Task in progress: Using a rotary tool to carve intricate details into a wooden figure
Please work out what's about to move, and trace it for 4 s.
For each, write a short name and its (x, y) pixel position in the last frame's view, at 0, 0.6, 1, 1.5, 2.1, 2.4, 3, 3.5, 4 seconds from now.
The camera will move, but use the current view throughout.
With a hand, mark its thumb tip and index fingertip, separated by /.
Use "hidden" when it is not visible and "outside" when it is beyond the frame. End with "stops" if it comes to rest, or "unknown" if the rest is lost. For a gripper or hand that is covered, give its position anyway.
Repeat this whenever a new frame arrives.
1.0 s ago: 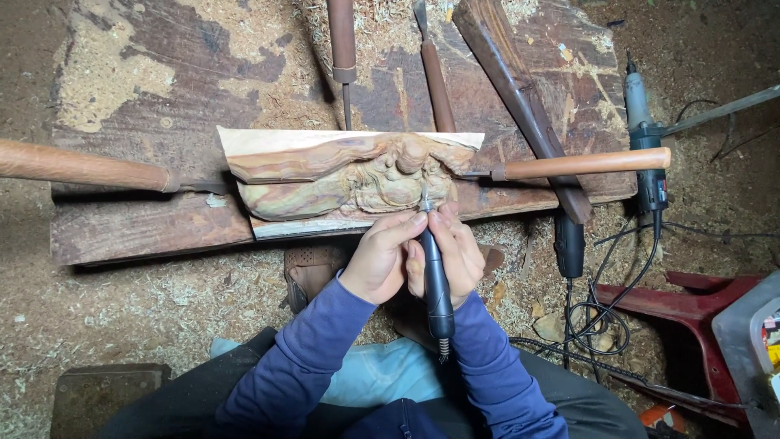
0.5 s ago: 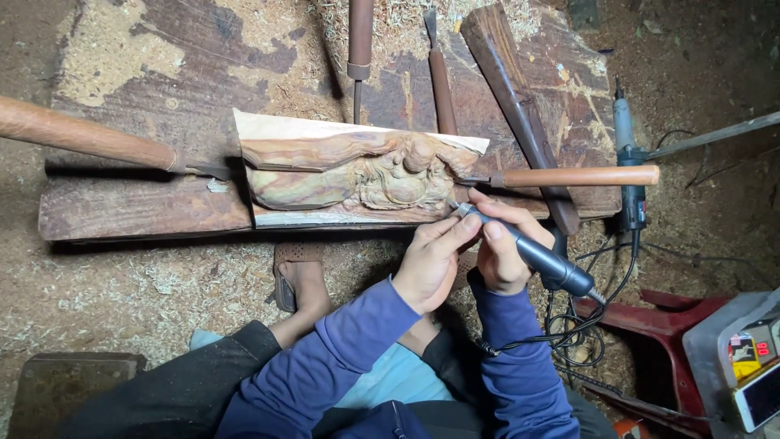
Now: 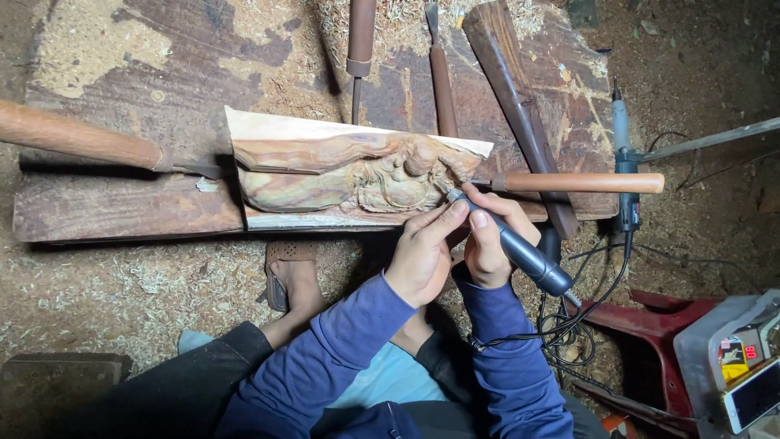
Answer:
dark handheld rotary carving tool: (512, 244) (513, 243) (515, 244) (517, 243) (519, 242) (520, 241) (523, 236) (529, 231) (537, 220)
right hand: (479, 213)/(477, 196) (475, 210)/(477, 195) (475, 210)/(478, 196) (477, 210)/(479, 198) (483, 209)/(485, 194) (481, 207)/(483, 193) (481, 204)/(482, 190) (485, 200)/(486, 188) (492, 194)/(488, 183)

